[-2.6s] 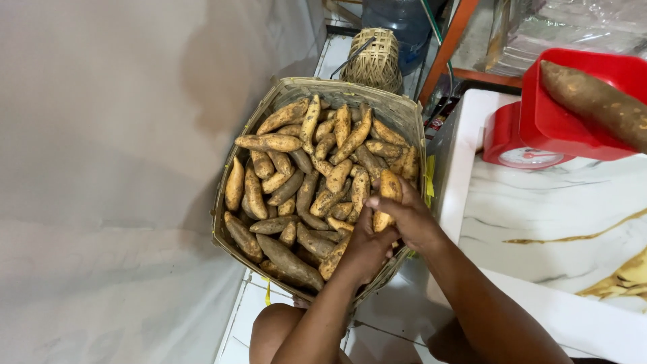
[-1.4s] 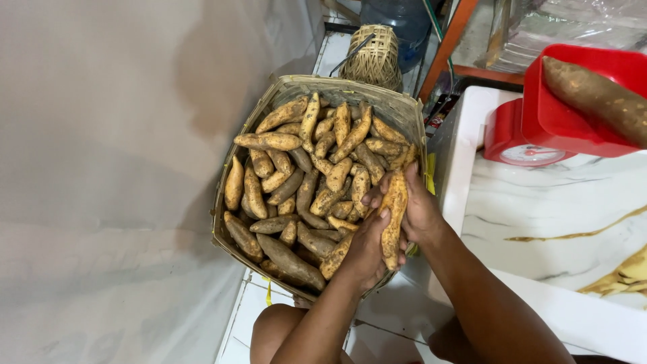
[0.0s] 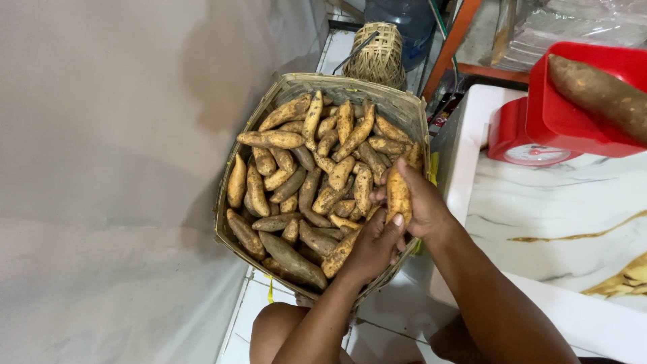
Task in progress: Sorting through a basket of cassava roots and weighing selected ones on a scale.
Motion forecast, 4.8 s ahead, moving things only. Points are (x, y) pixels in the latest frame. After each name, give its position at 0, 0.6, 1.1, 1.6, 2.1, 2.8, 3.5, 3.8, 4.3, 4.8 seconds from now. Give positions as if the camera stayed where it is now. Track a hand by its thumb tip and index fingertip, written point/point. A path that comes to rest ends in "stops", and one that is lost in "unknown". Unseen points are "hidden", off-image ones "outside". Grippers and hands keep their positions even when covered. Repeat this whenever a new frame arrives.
tapered orange-yellow cassava root: (398, 200) (372, 213) (380, 205) (374, 198) (387, 199) (386, 205) (383, 206) (380, 212) (376, 207) (374, 211)
left hand: (399, 212)/(402, 224) (360, 190)/(364, 182) (352, 201)/(370, 197) (370, 206)/(366, 201) (401, 219)/(380, 207) (403, 221)/(383, 204) (374, 203)/(388, 204) (363, 199)/(391, 211) (365, 197)/(381, 207) (362, 197)/(379, 211)
right hand: (401, 160)/(380, 182) (361, 237)/(372, 197) (372, 207)/(379, 173) (388, 148)/(352, 195) (407, 148)/(373, 188) (386, 163)/(375, 192) (407, 157)/(369, 182) (394, 163)/(376, 186) (381, 166)/(379, 181) (369, 177)/(368, 183)

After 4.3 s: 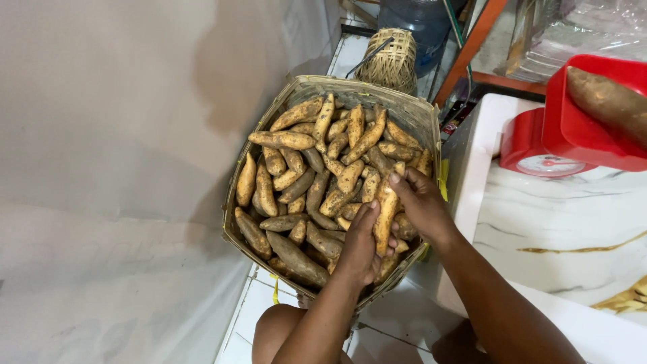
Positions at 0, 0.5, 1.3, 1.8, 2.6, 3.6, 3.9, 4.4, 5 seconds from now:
tapered orange-yellow cassava root: (386, 210) (384, 213) (384, 215) (388, 216) (396, 207) (393, 208) (394, 212) (399, 200) (400, 206)
left hand: (375, 199)/(391, 210) (373, 199)/(389, 214) (371, 206)/(399, 218) (376, 204)/(405, 219) (382, 203)/(401, 215) (374, 202)/(408, 216) (372, 206)/(403, 222) (390, 207)/(402, 214) (386, 205)/(405, 213)
right hand: (393, 169)/(390, 184) (380, 180)/(379, 185) (389, 181)/(377, 186) (391, 169)/(378, 181) (402, 156)/(389, 169) (406, 158)/(382, 192) (398, 168)/(386, 181) (401, 158)/(385, 179) (416, 154)/(388, 175)

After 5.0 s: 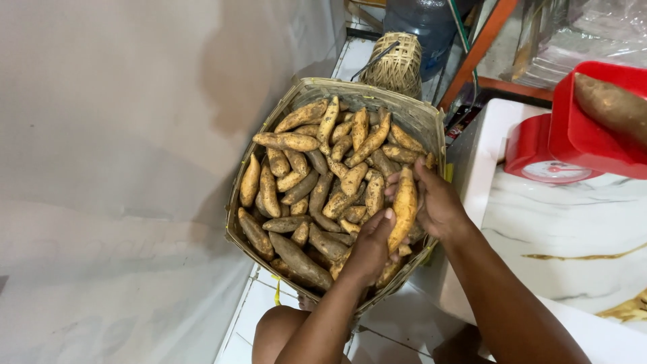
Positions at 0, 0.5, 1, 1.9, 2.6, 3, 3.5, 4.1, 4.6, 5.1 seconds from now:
tapered orange-yellow cassava root: (403, 208) (399, 212) (399, 210) (399, 215) (401, 208) (402, 211) (389, 207) stops
left hand: (389, 207)/(409, 216) (379, 208)/(406, 225) (388, 204)/(404, 213) (385, 207)/(407, 217) (406, 220)/(397, 208) (414, 227)/(397, 205) (408, 228)/(393, 204) (406, 226)/(393, 199) (404, 227)/(389, 191) (405, 228)/(382, 191)
right hand: (419, 157)/(391, 178) (415, 161)/(392, 178) (391, 183)/(384, 178) (392, 190)/(383, 185) (406, 167)/(392, 193) (410, 169)/(402, 190) (386, 174)/(381, 175) (400, 156)/(372, 180) (392, 160)/(373, 190) (389, 169)/(381, 186)

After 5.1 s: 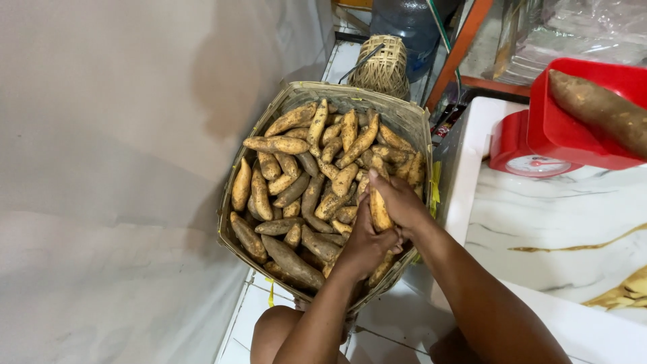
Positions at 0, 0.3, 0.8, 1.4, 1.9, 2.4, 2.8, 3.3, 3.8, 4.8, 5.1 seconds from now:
tapered orange-yellow cassava root: (379, 204) (380, 206) (385, 204) (411, 206) (622, 121) (607, 114) (586, 121) (594, 124) (588, 120) (587, 123) (590, 128)
left hand: (394, 227)/(372, 191) (371, 204)/(381, 208) (372, 198)/(385, 207) (361, 206)/(364, 200) (377, 220)/(378, 212) (381, 221)/(381, 214) (385, 223)/(384, 216) (385, 224)/(386, 216) (387, 224)/(388, 217) stops
right hand: (378, 170)/(371, 187) (367, 183)/(364, 182) (390, 158)/(386, 179) (434, 205)/(435, 198) (619, 145)/outside (594, 140)/(636, 122) (573, 139)/(611, 133) (593, 153)/(619, 132) (596, 150)/(613, 135) (599, 161)/(588, 152) (602, 167)/(599, 161)

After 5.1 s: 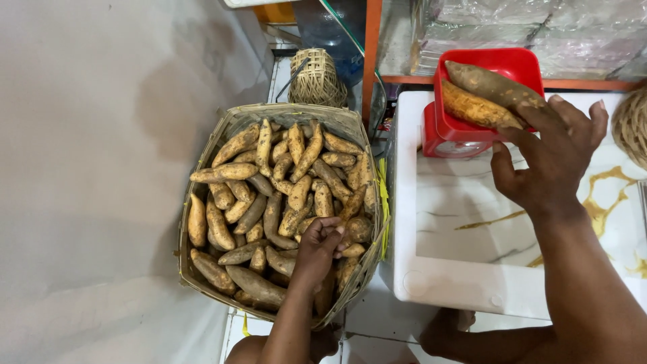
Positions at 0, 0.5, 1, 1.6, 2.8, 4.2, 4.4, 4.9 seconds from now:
bent speckled tan cassava root: hidden (310, 264) (310, 269) (312, 203) (323, 204) (318, 218) (324, 209) (319, 210)
left hand: (340, 230)/(342, 224) (272, 220)/(276, 219) (256, 227)/(262, 224) (304, 222)/(299, 207) (328, 227)/(342, 221) (349, 233)/(343, 218) (351, 245)/(331, 214) (347, 243)/(316, 203)
right hand: (507, 140)/(503, 135) (361, 223)/(364, 222) (329, 272)/(315, 256) (332, 208)/(325, 213) (333, 169)/(328, 188) (322, 199)/(317, 194) (313, 204)/(325, 198) (317, 179)/(339, 186)

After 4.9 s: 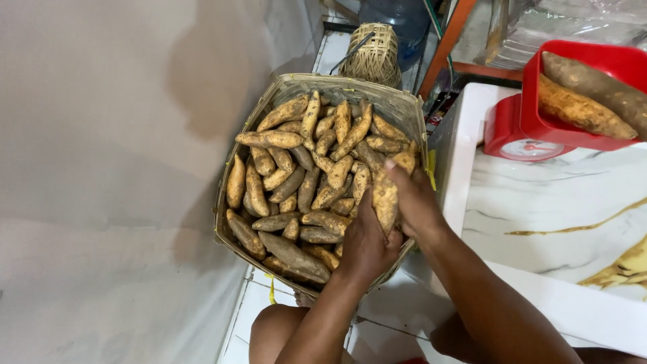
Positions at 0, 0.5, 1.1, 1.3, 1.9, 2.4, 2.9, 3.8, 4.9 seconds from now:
bent speckled tan cassava root: (388, 190) (393, 191) (392, 194) (390, 198) (384, 191) (380, 191) (388, 188) (400, 198) (389, 197)
left hand: (398, 229)/(372, 183) (398, 232)/(381, 196) (398, 227)/(386, 204) (403, 229)/(397, 214) (392, 218)/(379, 197) (394, 227)/(367, 197) (395, 228)/(381, 201) (408, 237)/(402, 214) (402, 241)/(385, 206)
right hand: (380, 159)/(393, 171) (376, 184)/(380, 170) (380, 175)/(382, 174) (398, 158)/(369, 174) (390, 176)/(376, 178) (364, 188)/(400, 168) (368, 181)/(390, 161) (401, 152)/(380, 177) (375, 188)/(387, 175)

